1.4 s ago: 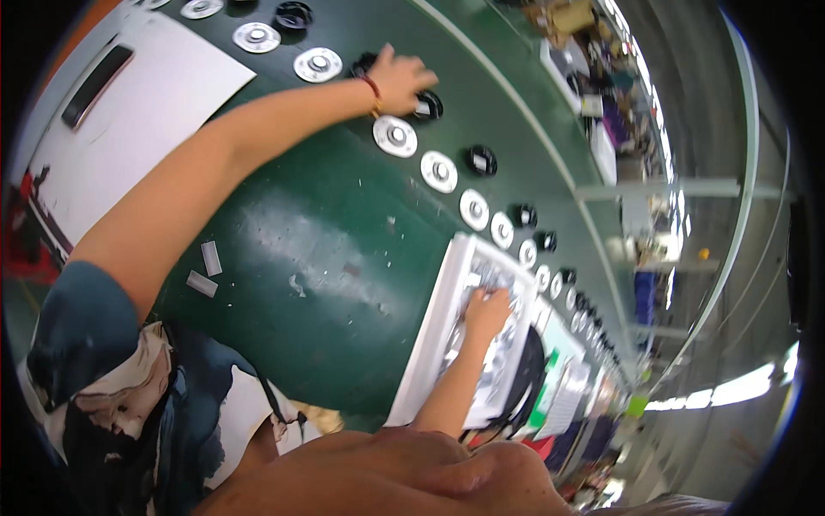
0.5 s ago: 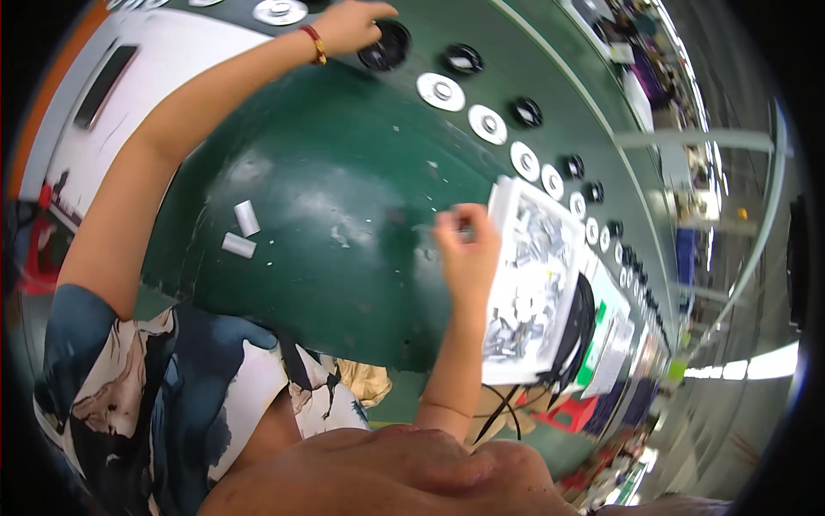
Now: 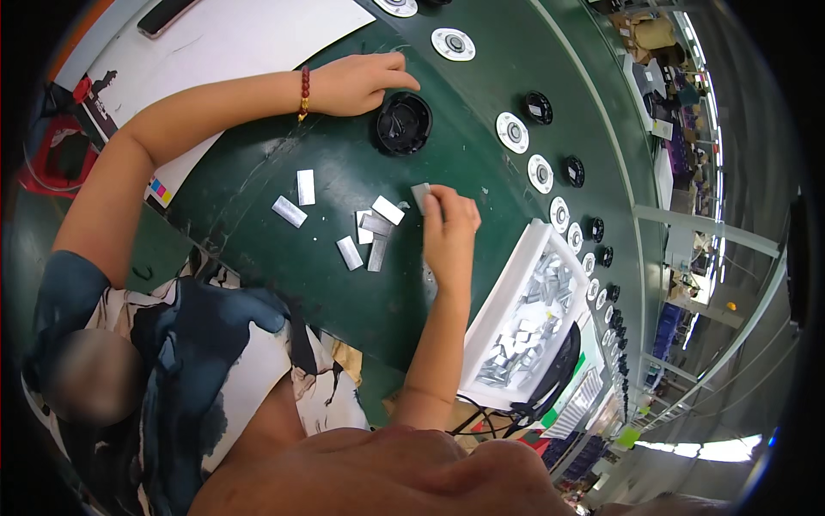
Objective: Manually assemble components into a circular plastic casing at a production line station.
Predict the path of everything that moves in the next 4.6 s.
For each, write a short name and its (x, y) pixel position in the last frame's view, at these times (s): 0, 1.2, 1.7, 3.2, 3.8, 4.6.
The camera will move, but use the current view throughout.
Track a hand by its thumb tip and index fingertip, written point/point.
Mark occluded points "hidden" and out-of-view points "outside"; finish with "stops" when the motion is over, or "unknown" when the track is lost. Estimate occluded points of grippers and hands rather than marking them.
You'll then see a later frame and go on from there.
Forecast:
black round plastic casing: (404, 124) (411, 161) (410, 160) (412, 163) (413, 164) (437, 106)
small silver rectangular plate: (421, 196) (428, 169) (407, 159) (408, 162) (410, 164) hidden
left hand: (381, 92)/(406, 88) (381, 176)/(390, 157) (378, 180)/(384, 162) (375, 183)/(394, 170) (375, 181)/(391, 170) (401, 98)/(415, 116)
right hand: (421, 201)/(424, 195) (435, 202)/(449, 191) (416, 190)/(429, 179) (434, 213)/(419, 182) (440, 213)/(425, 184) (457, 227)/(458, 208)

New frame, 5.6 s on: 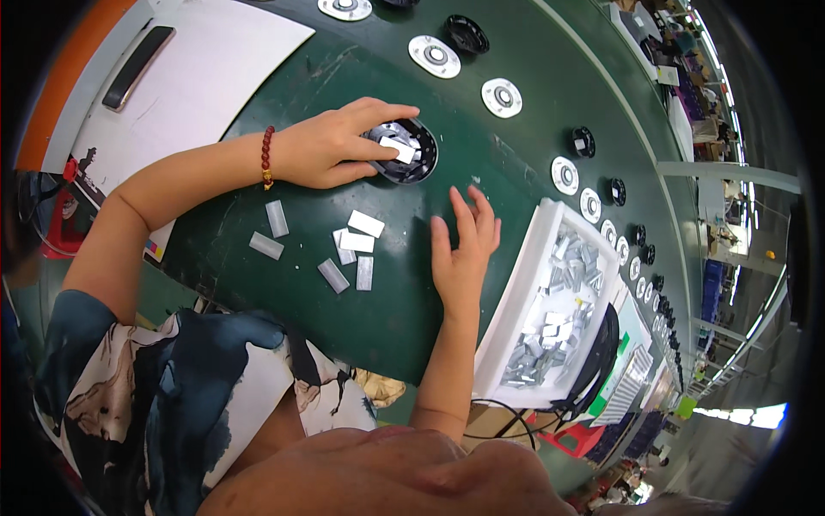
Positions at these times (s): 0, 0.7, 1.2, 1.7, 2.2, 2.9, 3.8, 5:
black round plastic casing: (404, 151) (394, 186) (498, 112) (553, 89) (594, 135) stops
black round plastic casing: (465, 35) (465, 35) (465, 35) (465, 35) (491, 54) (484, 74) (372, 192) (372, 195)
small silver rectangular plate: (398, 150) (389, 183) (494, 119) (549, 89) (591, 137) stops
small silver rectangular plate: (366, 223) (366, 223) (366, 223) (366, 223) (355, 218) (374, 224) (373, 187) (364, 187)
left hand: (367, 168)/(392, 152) (362, 202)/(387, 191) (460, 127)/(486, 118) (528, 83)/(540, 73) (480, 46)/(492, 42) (446, 80)/(454, 77) (338, 202)/(338, 189) (337, 209)/(349, 198)
right hand: (432, 223)/(448, 194) (376, 224)/(401, 200) (435, 216)/(465, 187) (415, 229)/(431, 212) (373, 241)/(381, 218) (384, 245)/(392, 226) (393, 211)/(401, 192) (394, 236)/(381, 206)

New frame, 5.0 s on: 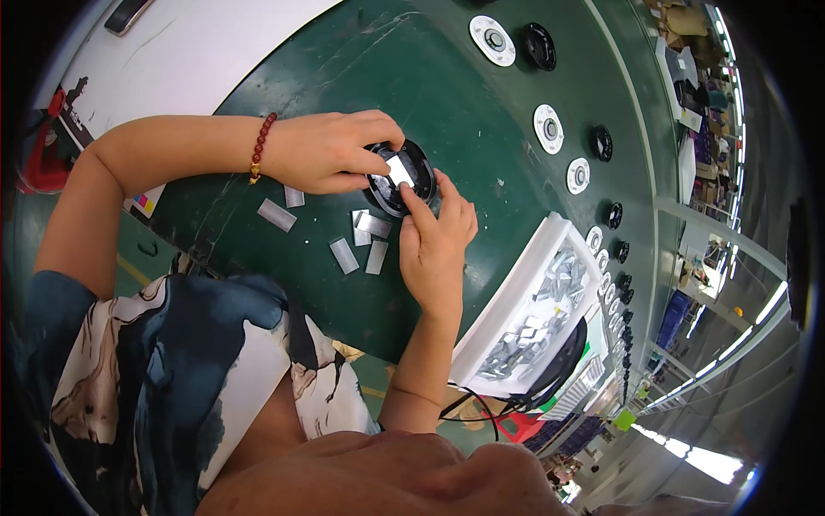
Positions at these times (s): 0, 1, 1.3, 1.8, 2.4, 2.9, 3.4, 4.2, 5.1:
black round plastic casing: (400, 178) (412, 185) (522, 143) (585, 124) (620, 186) stops
black round plastic casing: (539, 46) (539, 46) (539, 46) (539, 46) (568, 122) (402, 178) (401, 174) (411, 172) (516, 175)
small silver rectangular plate: (398, 172) (413, 187) (517, 136) (580, 122) (617, 187) stops
small silver rectangular plate: (376, 257) (376, 257) (376, 257) (374, 243) (408, 237) (431, 187) (406, 164) (409, 165) (502, 163)
left hand: (359, 183)/(374, 175) (361, 179)/(397, 165) (474, 133)/(515, 123) (567, 122)/(589, 112) (505, 84)/(513, 85) (367, 165)/(371, 154) (369, 176)/(376, 160) (368, 177)/(390, 167) (436, 149)/(483, 131)
right hand: (410, 222)/(405, 189) (408, 248)/(421, 228) (360, 265)/(385, 247) (357, 254)/(375, 237) (396, 248)/(413, 242) (430, 207)/(448, 201) (417, 183)/(431, 172) (417, 213)/(412, 187) (395, 236)/(402, 222)

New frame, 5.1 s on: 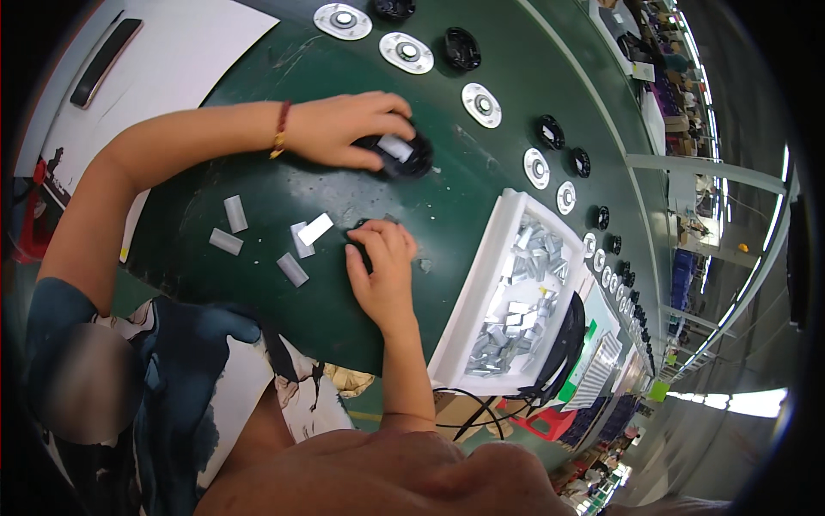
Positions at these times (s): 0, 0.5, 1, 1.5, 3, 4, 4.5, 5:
black round plastic casing: (401, 151) (526, 94) (521, 103) stops
black round plastic casing: (462, 49) (462, 49) (475, 64) (486, 72) (317, 163) (327, 161) (468, 114) (522, 98)
small silver rectangular plate: (396, 147) (522, 97) (518, 105) stops
small silver rectangular plate: (314, 228) (314, 228) (314, 228) (314, 228) (324, 163) (327, 166) (461, 114) (519, 98)
left hand: (368, 161)/(406, 133) (506, 104)/(528, 87) (442, 52)/(461, 53) (470, 67)/(482, 68) (294, 180)/(297, 167) (302, 181)/(319, 162) (445, 128)/(481, 97) (503, 94)/(517, 76)
right hand: (348, 250)/(350, 235) (339, 252)/(342, 237) (344, 243)/(339, 213) (349, 237)/(351, 217) (346, 179)/(354, 161) (362, 204)/(357, 183) (301, 256)/(313, 235) (294, 254)/(305, 234)

